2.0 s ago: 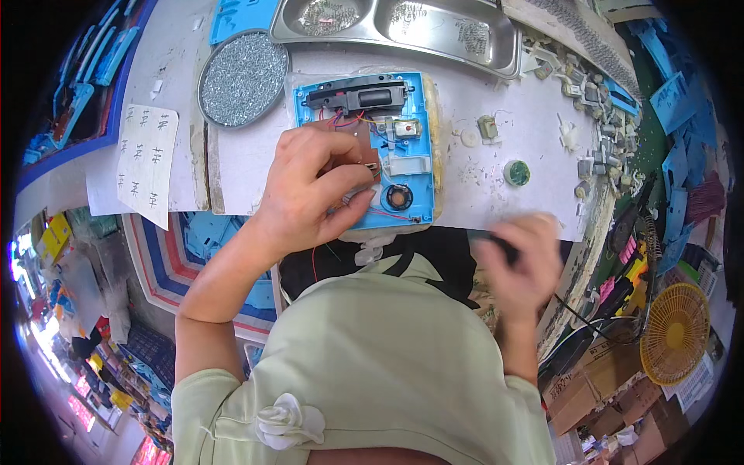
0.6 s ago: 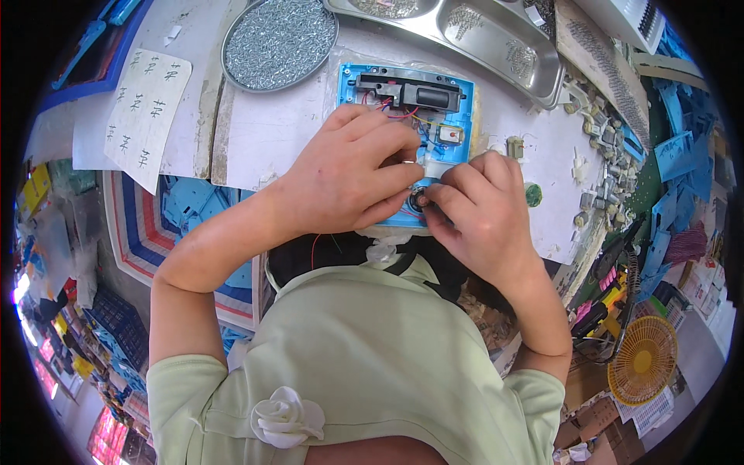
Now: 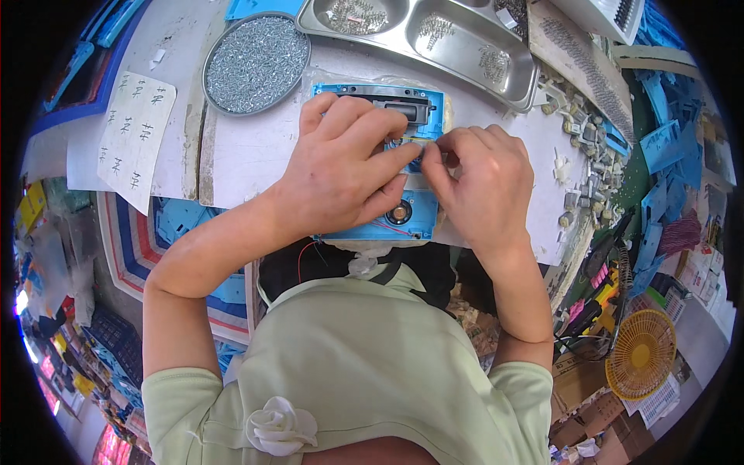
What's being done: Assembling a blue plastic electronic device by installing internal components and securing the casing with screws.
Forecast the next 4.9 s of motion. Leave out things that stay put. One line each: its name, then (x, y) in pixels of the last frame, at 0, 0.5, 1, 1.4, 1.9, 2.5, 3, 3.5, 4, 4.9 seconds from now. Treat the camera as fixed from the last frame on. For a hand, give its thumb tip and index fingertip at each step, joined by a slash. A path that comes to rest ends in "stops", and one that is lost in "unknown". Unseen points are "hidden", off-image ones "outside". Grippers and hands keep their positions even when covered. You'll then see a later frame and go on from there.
blue plastic back cover: hidden hidden hidden hidden hidden (714, 212) (714, 212) (677, 148) (555, 115) (380, 160)
left hand: (390, 176)/(412, 153) (389, 171)/(415, 149) (379, 164)/(410, 145) (386, 160)/(402, 126) (390, 141)/(390, 132) (389, 143)/(406, 133) (364, 147)/(392, 131) (372, 154)/(404, 140) (407, 117)/(423, 59) (343, 180)/(330, 110)
right hand: (426, 151)/(446, 154) (436, 149)/(450, 146) (431, 147)/(442, 149) (419, 160)/(436, 139) (419, 165)/(431, 139) (410, 144)/(420, 138) (639, 130)/(641, 125) (661, 157)/(663, 155) (600, 221)/(615, 196) (431, 205)/(435, 163)

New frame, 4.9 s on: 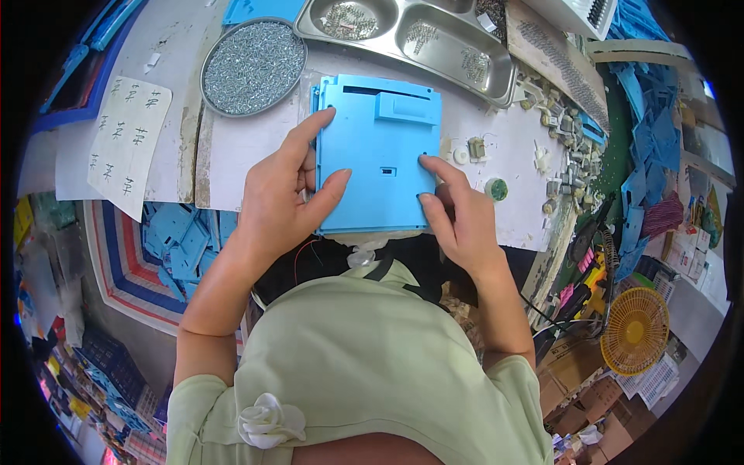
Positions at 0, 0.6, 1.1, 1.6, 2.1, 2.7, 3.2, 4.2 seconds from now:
left hand: (340, 177)/(327, 111) (324, 191)/(309, 133) (294, 174)/(298, 142) (256, 72)/(247, 72) (286, 135)/(276, 134) (311, 122)/(304, 121) (324, 111)/(305, 107) (259, 69)/(247, 73)
right hand: (422, 198)/(425, 159) (420, 203)/(410, 156) (419, 198)/(404, 161) (296, 54)/(292, 44) (398, 56)/(408, 49) (434, 97)/(441, 87) (421, 88)/(431, 75) (296, 19)/(299, 6)

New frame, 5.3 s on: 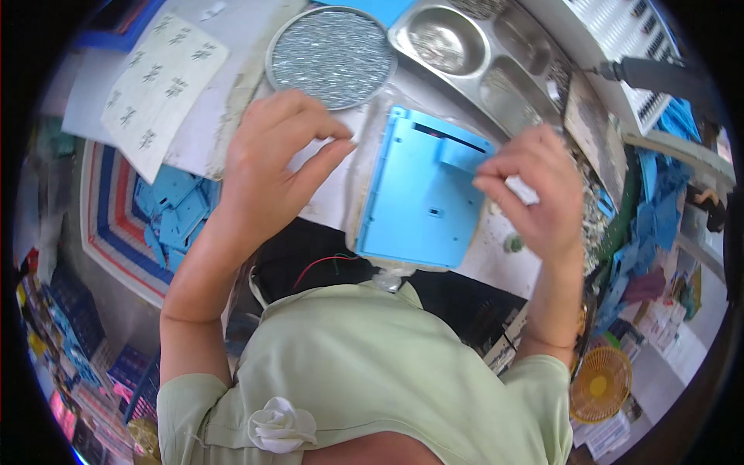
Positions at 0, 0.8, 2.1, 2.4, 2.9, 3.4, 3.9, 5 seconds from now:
grey electric screwdriver: (660, 77) hidden hidden (642, 271) (627, 347) (635, 326) (595, 349) (573, 355)
left hand: (338, 148)/(334, 136) (431, 249)/(450, 239) (348, 108)/(354, 95) (386, 235)/(405, 230) (416, 252)/(429, 250) (373, 171)/(384, 154) (324, 48)/(319, 40) (413, 218)/(426, 209)
right hand: (475, 182)/(484, 173) (489, 209)/(505, 193) unknown

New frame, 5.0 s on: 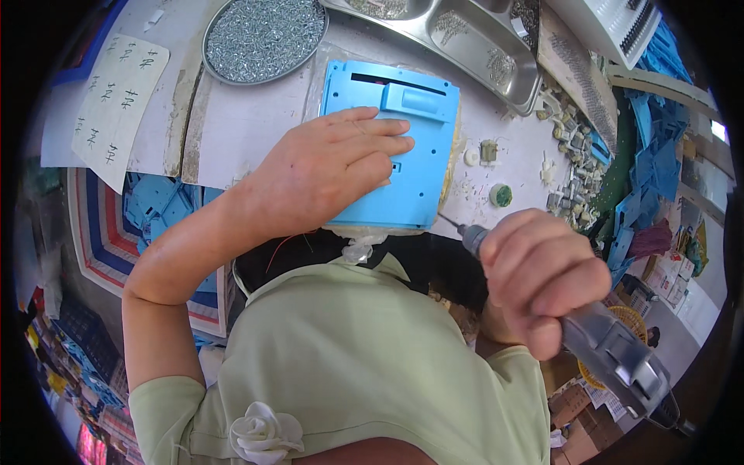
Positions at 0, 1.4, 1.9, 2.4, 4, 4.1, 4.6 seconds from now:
grey electric screwdriver: (575, 320) (628, 89) (603, 194) outside outside outside outside
left hand: (373, 177)/(384, 164) (377, 187)/(381, 173) (358, 180)/(362, 166) (282, 98)/(291, 88) (361, 161)/(350, 164) (362, 162)/(352, 163) (356, 168)/(350, 160)
right hand: (487, 316)/(515, 292) (602, 99)/(587, 67) (559, 341)/(563, 192) outside outside outside/(352, 4) (324, 8)/outside

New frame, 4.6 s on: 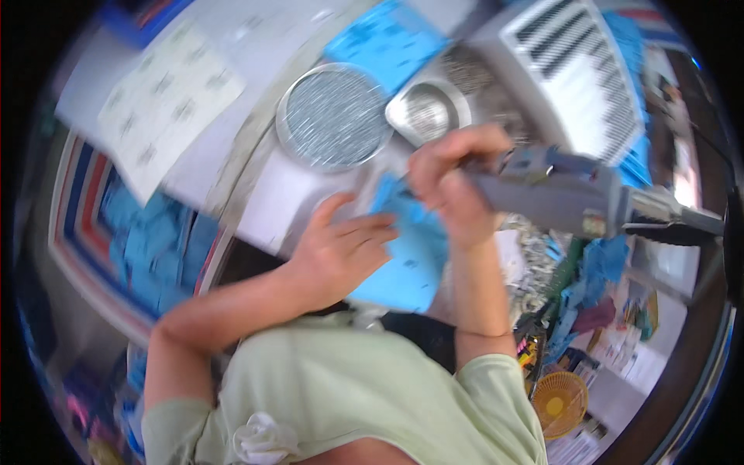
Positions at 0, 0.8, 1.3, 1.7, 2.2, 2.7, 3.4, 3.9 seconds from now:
grey electric screwdriver: (535, 195) (553, 300) (503, 329) (472, 334) (527, 335) (504, 348) (476, 367) (560, 316)
left hand: (380, 255)/(381, 250) (356, 239)/(368, 211) (338, 138)/(337, 133) (347, 123)/(337, 118) (360, 248)/(359, 233) (358, 281)/(364, 269) (366, 246)/(390, 231) (394, 280)/(420, 263)
right hand: (451, 187)/(448, 163) (502, 330)/(493, 280) (439, 356)/(445, 306) (365, 320)/(387, 302) (497, 389)/(499, 336) (467, 393)/(467, 342) (412, 377)/(422, 349) (532, 299)/(537, 279)

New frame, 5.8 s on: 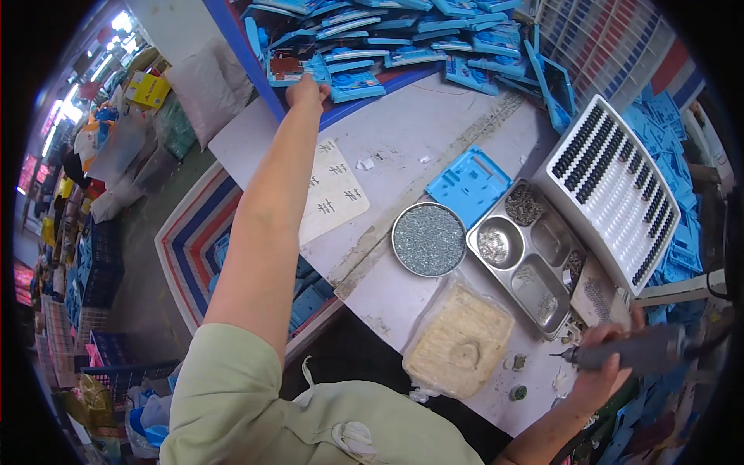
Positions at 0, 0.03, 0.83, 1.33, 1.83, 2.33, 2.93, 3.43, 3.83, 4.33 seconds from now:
grey electric screwdriver: (637, 351) (639, 344) (649, 260) stops
blue device housing with circuit board and loose wires: (295, 67) (297, 68) (471, 339) (460, 339) (477, 339) (475, 335) (474, 333) (474, 341) stops
left hand: (307, 72)/(311, 79) (308, 71)/(311, 77) (429, 392)/(416, 391) (409, 379)/(417, 374) (436, 381)/(448, 370) (418, 360)/(421, 353) (407, 366)/(416, 357) (407, 368)/(418, 364) (402, 371)/(415, 365) (409, 364)/(419, 358)
right hand: (619, 353)/(635, 323) (626, 353)/(647, 324) (512, 332)/(515, 313) (495, 337)/(509, 332) (513, 370)/(516, 372) (438, 379)/(450, 361) (421, 379)/(433, 369) (637, 190)/(637, 184) (644, 210)/(647, 194) (658, 192)/(659, 189)

